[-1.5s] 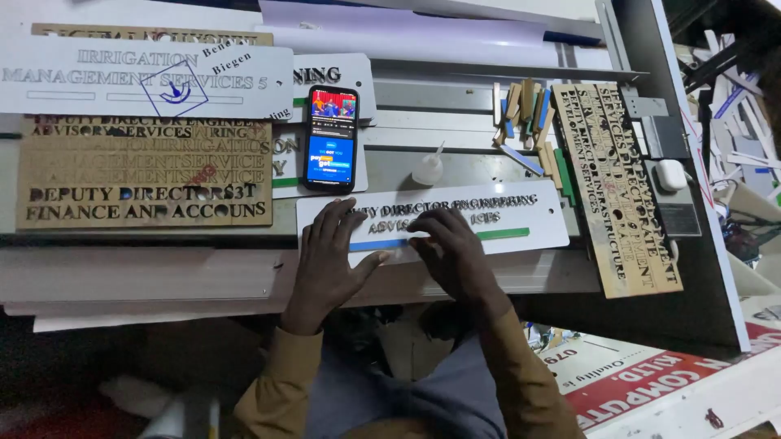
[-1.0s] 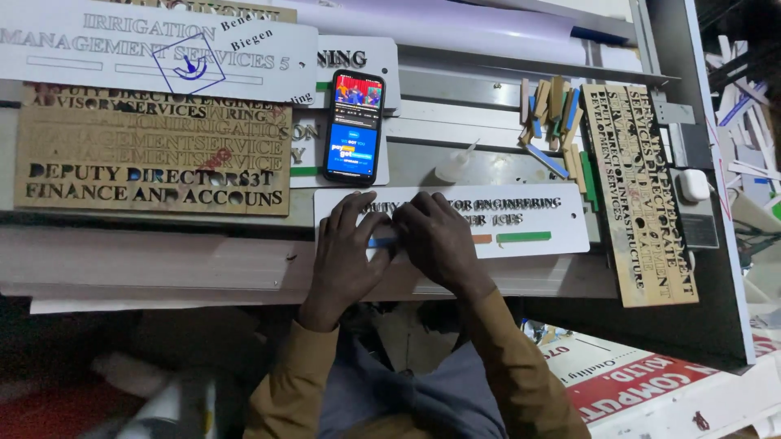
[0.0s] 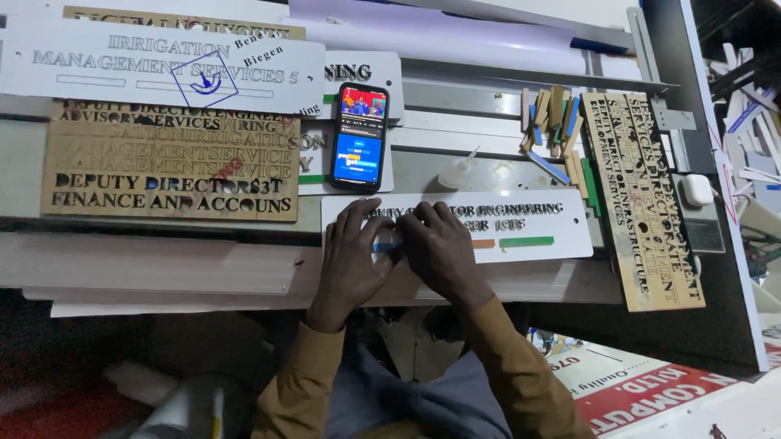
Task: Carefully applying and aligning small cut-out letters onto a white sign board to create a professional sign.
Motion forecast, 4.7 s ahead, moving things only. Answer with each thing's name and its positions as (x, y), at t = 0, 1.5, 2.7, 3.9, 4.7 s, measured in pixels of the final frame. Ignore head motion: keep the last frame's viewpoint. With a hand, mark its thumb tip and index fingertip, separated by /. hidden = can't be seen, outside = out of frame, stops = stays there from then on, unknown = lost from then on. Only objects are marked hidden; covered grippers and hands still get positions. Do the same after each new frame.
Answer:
left hand: (397, 255)/(391, 230) (393, 254)/(391, 230) (389, 254)/(390, 230) (391, 237)/(391, 231) (390, 235)/(393, 233)
right hand: (403, 236)/(400, 229) (404, 239)/(397, 227) (402, 237)/(401, 227) (433, 244)/(433, 242) (425, 239)/(426, 222)

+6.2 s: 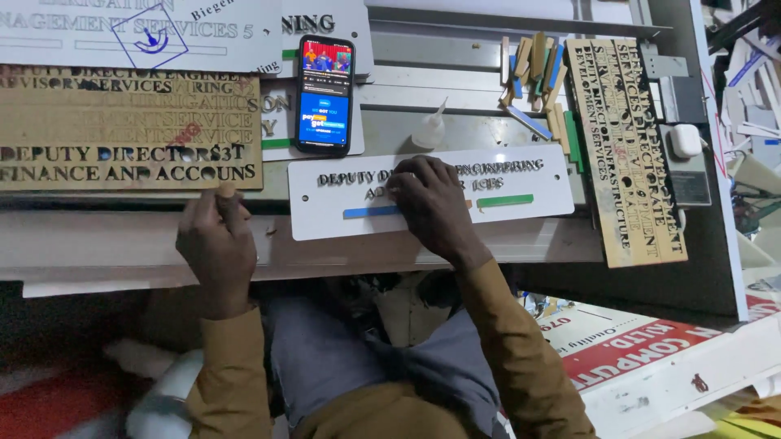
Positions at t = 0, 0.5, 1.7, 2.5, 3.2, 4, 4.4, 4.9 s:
left hand: (225, 187)/(238, 202) (372, 202)/(368, 187) (389, 237)/(375, 175) (386, 239)/(373, 174) (389, 239)/(372, 175) (377, 237)/(354, 177) (373, 239)/(346, 177) (373, 238)/(346, 177)

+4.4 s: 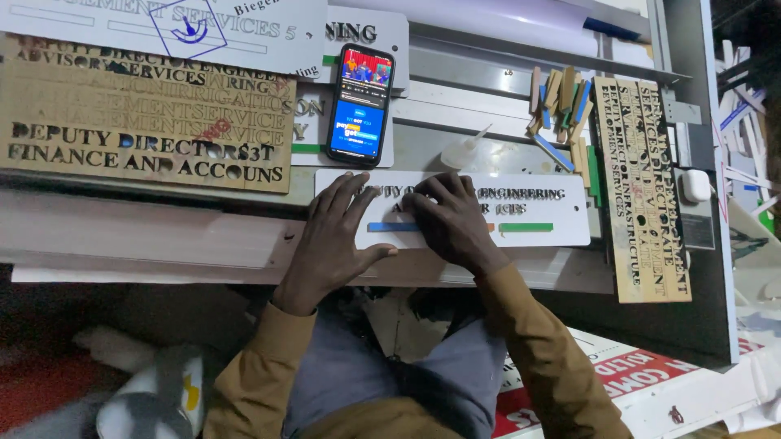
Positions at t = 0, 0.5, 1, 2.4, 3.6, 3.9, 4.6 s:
right hand: (414, 212)/(410, 209) (414, 211)/(407, 208) (410, 213)/(407, 209) (407, 206)/(407, 207) (414, 204)/(420, 205) (406, 208)/(410, 211) (430, 205)/(432, 205)

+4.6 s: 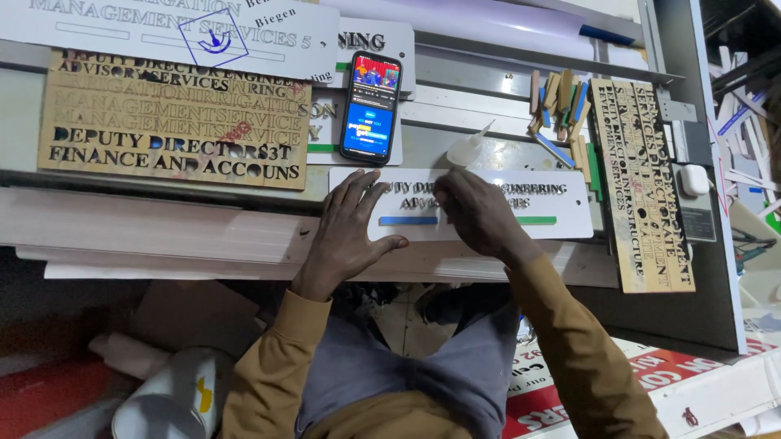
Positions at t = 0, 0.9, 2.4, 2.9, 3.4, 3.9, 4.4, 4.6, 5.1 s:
small thin blade: (437, 210) hidden hidden hidden (451, 233) (429, 204) hidden hidden hidden
right hand: (439, 197)/(440, 197) (420, 200)/(421, 202) (424, 203)/(423, 200) (419, 198)/(425, 198) (446, 229)/(449, 243) (434, 206)/(431, 203) (429, 202)/(424, 200) stops

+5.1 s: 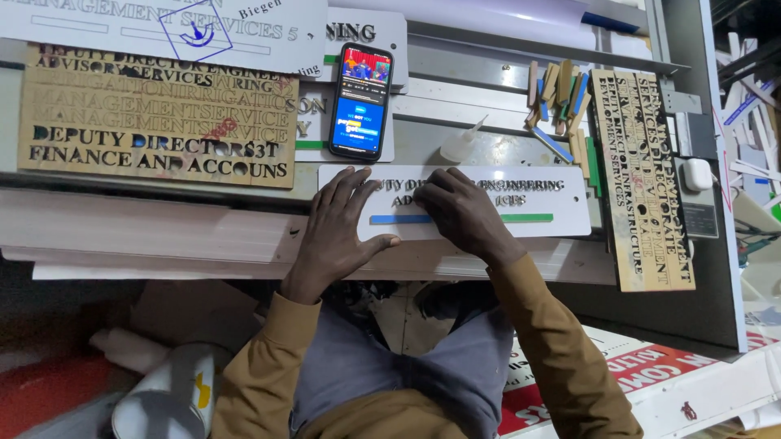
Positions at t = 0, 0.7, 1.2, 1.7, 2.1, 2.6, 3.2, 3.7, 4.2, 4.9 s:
small thin blade: hidden hidden hidden hidden hidden hidden (416, 202) (415, 202) (423, 211) (436, 226)
right hand: (418, 201)/(417, 202) (421, 202)/(416, 203) (421, 202)/(417, 203) (419, 200)/(417, 202) (418, 202)/(414, 200) (420, 201)/(417, 201) (421, 202)/(417, 196) (417, 202)/(419, 193) (423, 201)/(424, 202) (438, 226)/(437, 234)

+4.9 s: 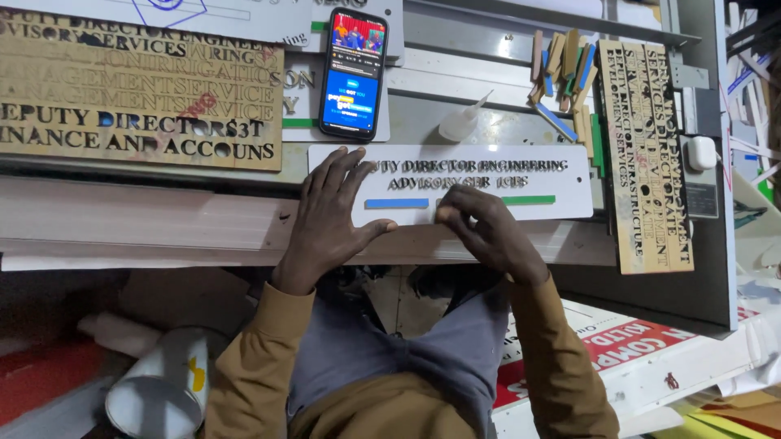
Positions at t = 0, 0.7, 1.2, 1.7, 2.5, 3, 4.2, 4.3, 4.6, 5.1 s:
small thin blade: (437, 211) hidden hidden (443, 192) (441, 200) (439, 204) hidden hidden hidden hidden
right hand: (439, 211)/(437, 219) (420, 175)/(425, 177) (424, 171)/(431, 177) (454, 199)/(444, 191) (418, 173)/(427, 172) (443, 214)/(442, 203) (460, 193)/(460, 196) (445, 233)/(456, 235) (465, 203)/(452, 204) (428, 181)/(429, 182)

